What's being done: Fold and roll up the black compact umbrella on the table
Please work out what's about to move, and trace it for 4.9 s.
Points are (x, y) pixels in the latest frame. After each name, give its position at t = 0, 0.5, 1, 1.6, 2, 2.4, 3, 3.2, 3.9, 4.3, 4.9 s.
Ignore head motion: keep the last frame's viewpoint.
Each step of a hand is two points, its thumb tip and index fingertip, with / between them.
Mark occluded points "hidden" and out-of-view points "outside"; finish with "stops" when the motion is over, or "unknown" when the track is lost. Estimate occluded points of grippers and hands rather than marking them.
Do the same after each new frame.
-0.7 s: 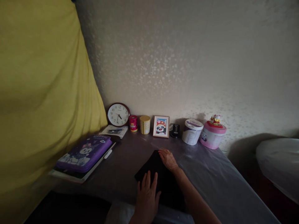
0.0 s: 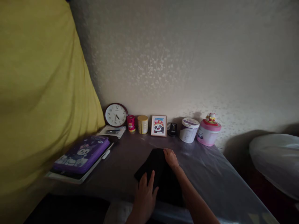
left hand: (154, 186)/(154, 172) (155, 187)/(153, 171) (153, 191)/(153, 170) (153, 189)/(152, 170) (154, 188)/(152, 170) (154, 186)/(151, 169) (154, 187)/(152, 172) (158, 191)/(151, 176) (151, 185)/(153, 180) (150, 182)/(142, 168) (150, 183)/(149, 173)
right hand: (165, 151)/(162, 150) (178, 163)/(176, 161) (178, 164)/(175, 162) (177, 162)/(177, 158) (175, 163)/(174, 160) (172, 164)/(171, 163) (163, 156)/(164, 157) (159, 155)/(161, 155) (158, 168)/(155, 164) (157, 160)/(154, 157) (155, 162)/(151, 160)

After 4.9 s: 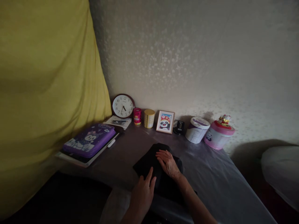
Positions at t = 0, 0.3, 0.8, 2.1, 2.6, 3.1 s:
right hand: (159, 158)/(155, 156) (171, 151)/(170, 147) (181, 163)/(180, 162) (179, 156)/(177, 156) (166, 148)/(168, 145) (162, 151)/(165, 143)

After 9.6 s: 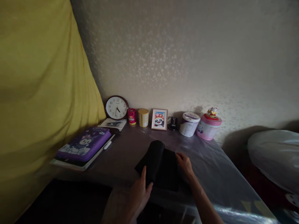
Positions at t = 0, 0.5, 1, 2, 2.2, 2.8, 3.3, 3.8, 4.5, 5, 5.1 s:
right hand: (176, 154)/(175, 154) (169, 157)/(170, 160) (160, 151)/(161, 152) (150, 154)/(147, 152) (152, 161)/(148, 161) (154, 151)/(150, 149) (175, 149)/(173, 147) (173, 155)/(171, 156) (171, 157)/(171, 162) (170, 154)/(170, 160) (169, 152)/(170, 159)

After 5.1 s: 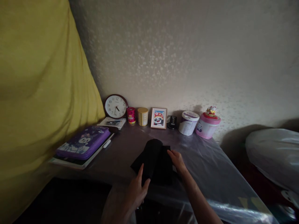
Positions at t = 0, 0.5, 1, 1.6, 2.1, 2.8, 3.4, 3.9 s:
right hand: (168, 150)/(169, 157) (157, 147)/(158, 150) (154, 157)/(150, 154) (150, 166)/(146, 161) (158, 146)/(155, 142) (173, 153)/(170, 152) (168, 152)/(166, 152) (165, 153)/(167, 157)

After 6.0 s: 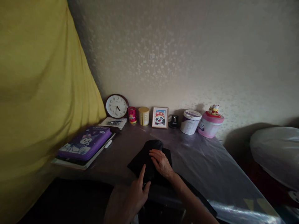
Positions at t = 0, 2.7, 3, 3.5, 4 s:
right hand: (152, 158)/(148, 155) (173, 162)/(169, 160) (170, 158)/(170, 156) (164, 151)/(164, 149) (157, 149)/(158, 146)

